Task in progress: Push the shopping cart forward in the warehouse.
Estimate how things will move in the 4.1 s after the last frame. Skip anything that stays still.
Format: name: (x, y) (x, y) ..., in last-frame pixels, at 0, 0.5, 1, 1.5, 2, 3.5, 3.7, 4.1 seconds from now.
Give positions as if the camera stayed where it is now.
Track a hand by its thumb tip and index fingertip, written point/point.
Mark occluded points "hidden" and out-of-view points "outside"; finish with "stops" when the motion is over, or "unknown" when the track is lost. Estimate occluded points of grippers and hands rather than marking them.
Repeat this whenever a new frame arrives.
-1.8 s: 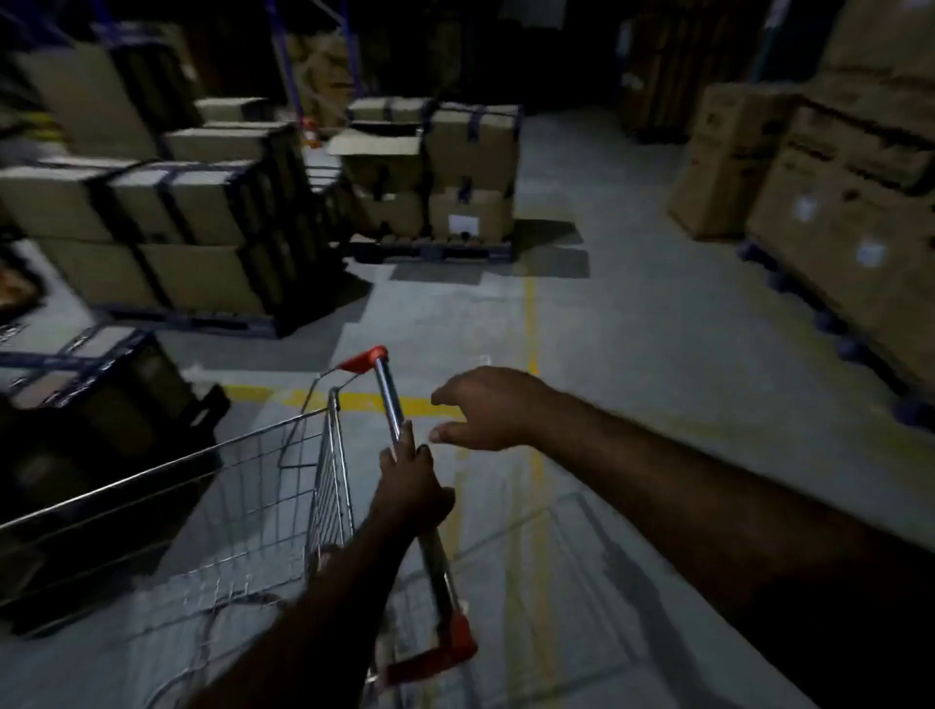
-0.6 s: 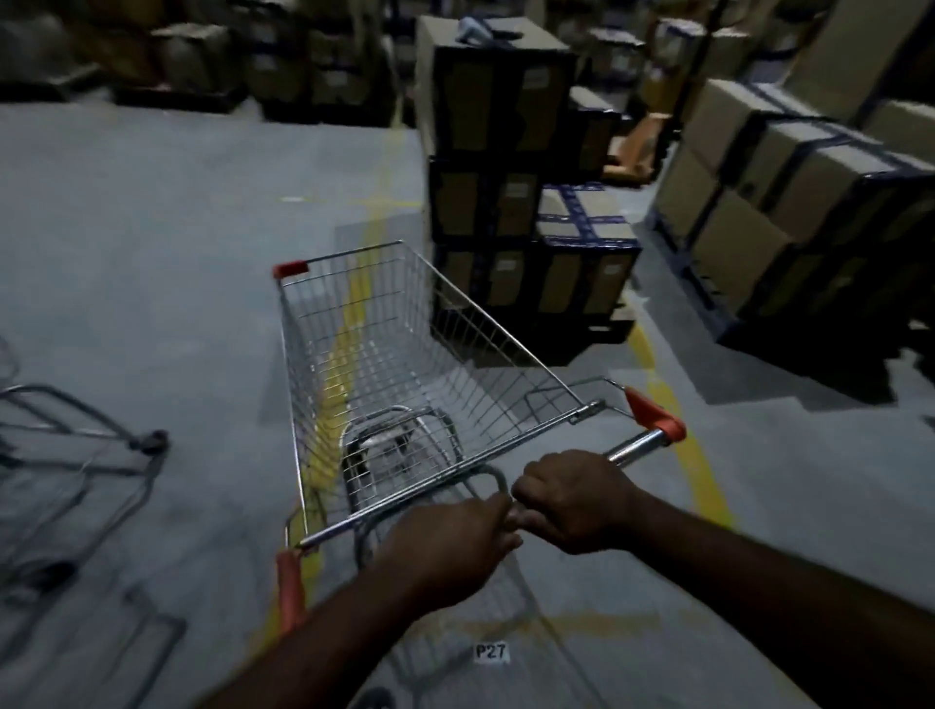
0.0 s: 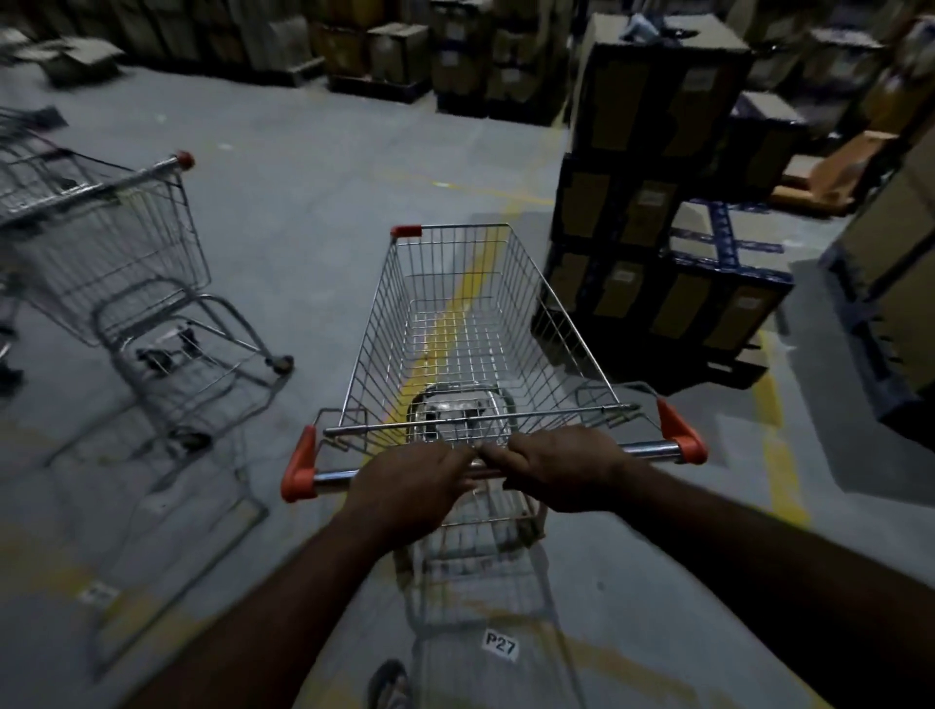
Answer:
wire shopping cart with one red front corner: (465, 358) (439, 279) (412, 211) (410, 153) (393, 116) (299, 51) (284, 48) (244, 38)
left hand: (476, 484)/(476, 449) (445, 374)/(429, 370) (430, 280)/(409, 290) (417, 200)/(399, 214) (408, 157)/(391, 170) (315, 75)/(306, 88) (299, 69)/(291, 83) (258, 63)/(250, 71)
right hand: (498, 480)/(472, 434) (462, 381)/(463, 361) (436, 288)/(452, 285) (418, 207)/(436, 209) (407, 158)/(422, 161) (317, 78)/(327, 81) (301, 74)/(311, 77) (260, 64)/(273, 65)

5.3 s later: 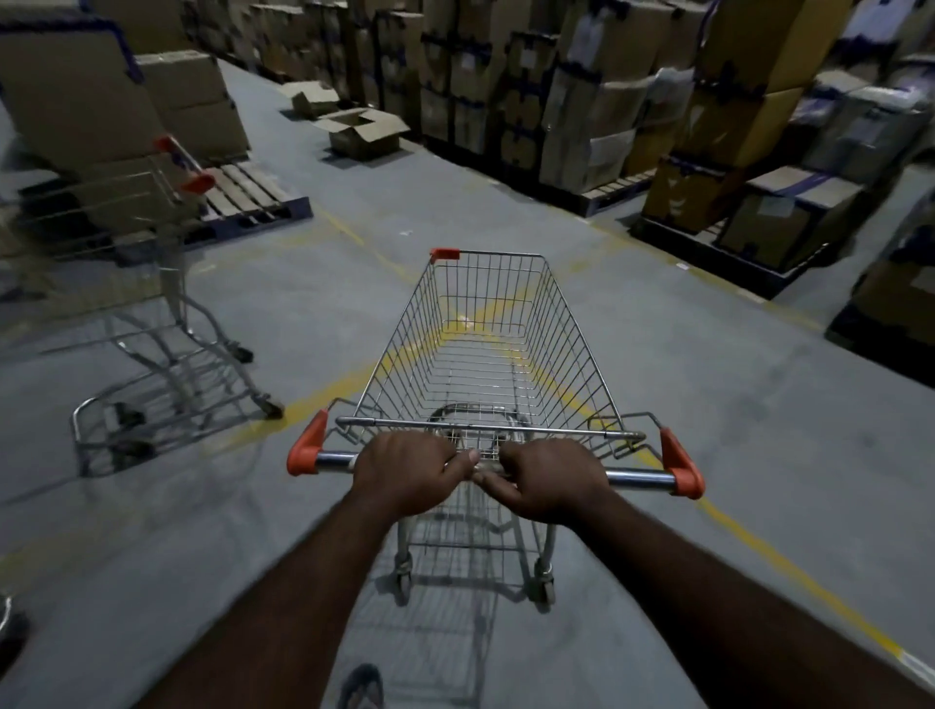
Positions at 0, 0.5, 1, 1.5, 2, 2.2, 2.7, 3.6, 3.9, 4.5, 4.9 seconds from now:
wire shopping cart with one red front corner: (482, 365) (433, 243) (470, 179) (495, 147) (519, 120) (532, 115) (575, 103) (608, 94) (612, 96) (622, 90) (622, 90)
left hand: (478, 452)/(447, 459) (435, 324)/(417, 337) (447, 232)/(437, 255) (479, 196)/(464, 215) (509, 170)/(499, 186) (522, 163)/(513, 178) (557, 145)/(544, 161) (584, 126)/(571, 137) (588, 123)/(579, 133) (629, 118)/(620, 124) (687, 119)/(708, 112)
right hand: (473, 472)/(511, 467) (423, 333)/(456, 345) (442, 250)/(465, 262) (472, 206)/(491, 218) (502, 175)/(518, 187) (516, 167)/(531, 178) (552, 148)/(565, 159) (577, 129)/(587, 140) (581, 126)/(591, 138) (626, 115)/(631, 122) (682, 108)/(705, 111)

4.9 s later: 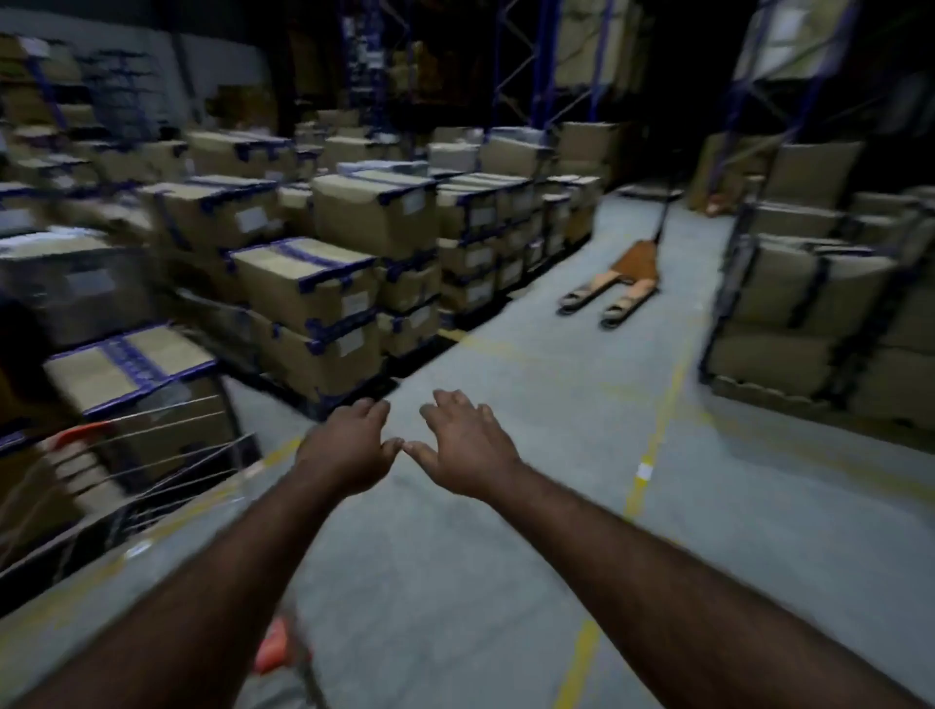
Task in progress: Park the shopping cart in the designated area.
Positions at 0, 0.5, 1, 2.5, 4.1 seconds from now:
left hand: (403, 435)/(386, 399) outside outside outside outside
right hand: (408, 435)/(426, 401) outside outside outside outside

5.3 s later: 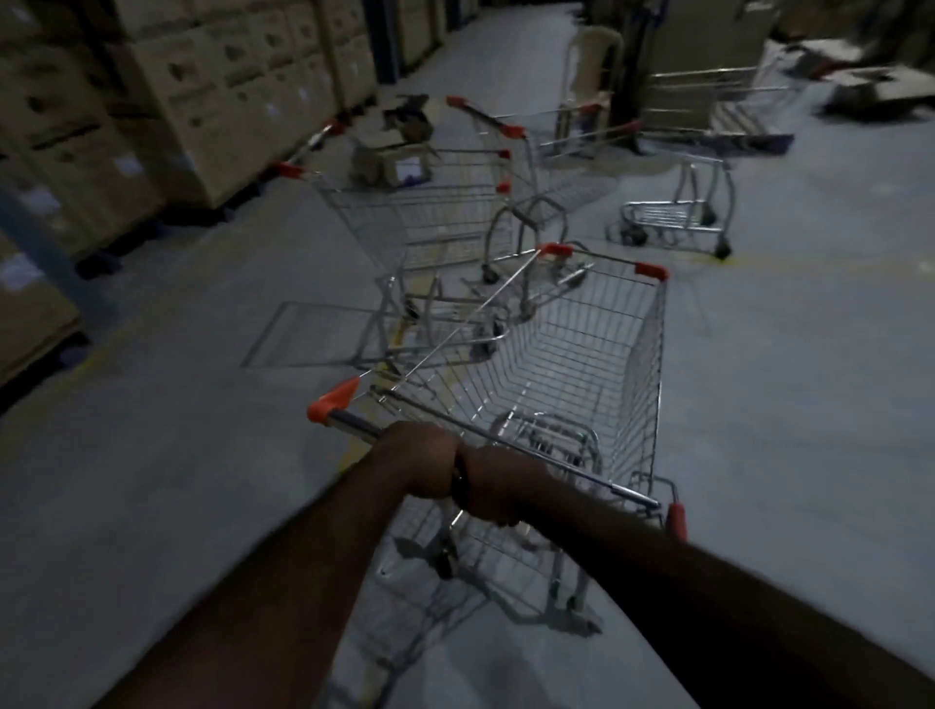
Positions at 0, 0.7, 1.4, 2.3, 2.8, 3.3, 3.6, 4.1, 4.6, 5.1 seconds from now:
wire shopping cart with two red front corners: (548, 387) (551, 385) (716, 352) (865, 265) outside outside outside outside outside outside
left hand: (447, 471)/(441, 465) (493, 496)/(493, 475) (634, 423)/(614, 412) (800, 297)/(769, 311) (891, 261)/(853, 273) outside outside outside outside outside
right hand: (463, 486)/(463, 476) (486, 496)/(517, 505) (626, 409)/(668, 451) (803, 296)/(817, 352) (888, 254)/(897, 306) outside outside outside outside outside

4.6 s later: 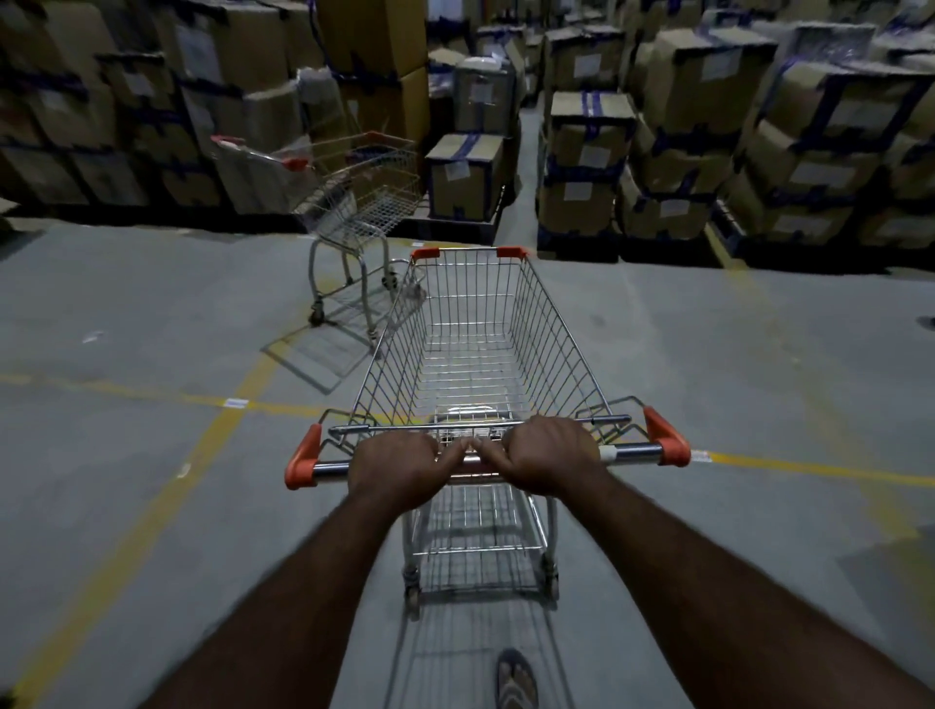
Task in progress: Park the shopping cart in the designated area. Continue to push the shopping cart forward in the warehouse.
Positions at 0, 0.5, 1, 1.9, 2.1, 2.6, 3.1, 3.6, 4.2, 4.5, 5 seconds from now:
wire shopping cart with two red front corners: (473, 365) (466, 268) (448, 212) (449, 156) (451, 147) (447, 139) (447, 139) (449, 136) (451, 151) (451, 151) hidden
left hand: (466, 440)/(423, 466) (455, 319)/(421, 344) (444, 246)/(420, 267) (442, 177)/(427, 196) (444, 167)/(429, 186) (444, 157)/(433, 177) (443, 152)/(433, 172) (439, 151)/(431, 162) (375, 121)/(368, 131) (322, 118)/(313, 119) (153, 166)/(121, 168)
right hand: (470, 442)/(516, 455) (457, 316)/(492, 336) (442, 242)/(476, 270) (442, 170)/(466, 197) (445, 162)/(466, 185) (447, 154)/(465, 174) (451, 152)/(464, 168) (447, 145)/(454, 153) (376, 114)/(378, 115) (319, 108)/(318, 110) (146, 149)/(129, 143)

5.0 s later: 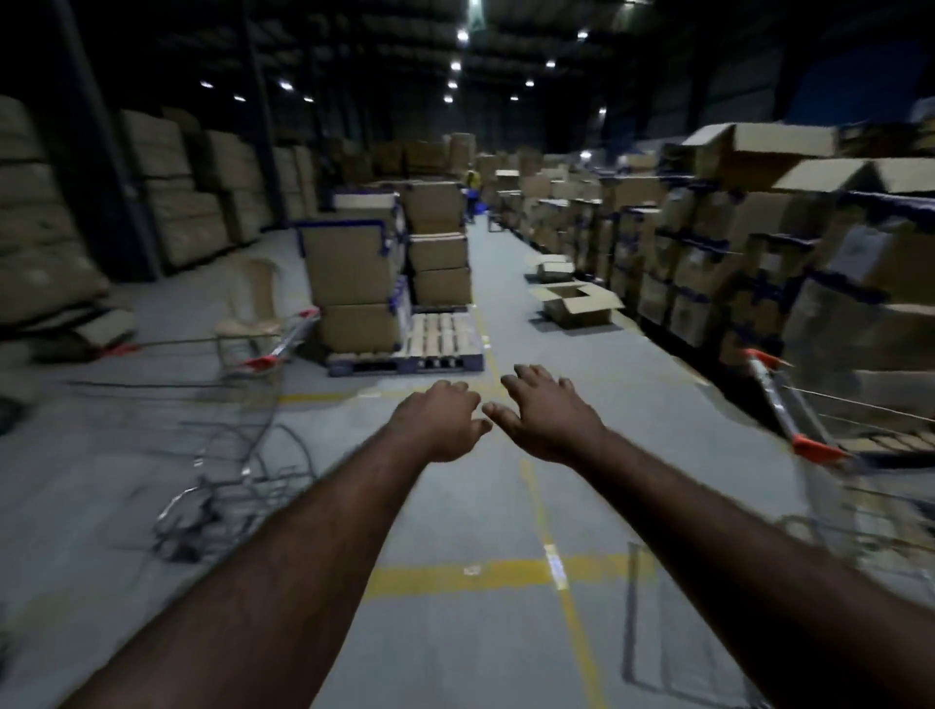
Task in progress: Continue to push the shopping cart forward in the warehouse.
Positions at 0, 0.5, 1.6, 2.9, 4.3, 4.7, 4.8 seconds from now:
left hand: (489, 416)/(476, 397) (33, 468)/(16, 445) outside unknown
right hand: (486, 402)/(503, 380) (4, 443)/(54, 397) outside unknown

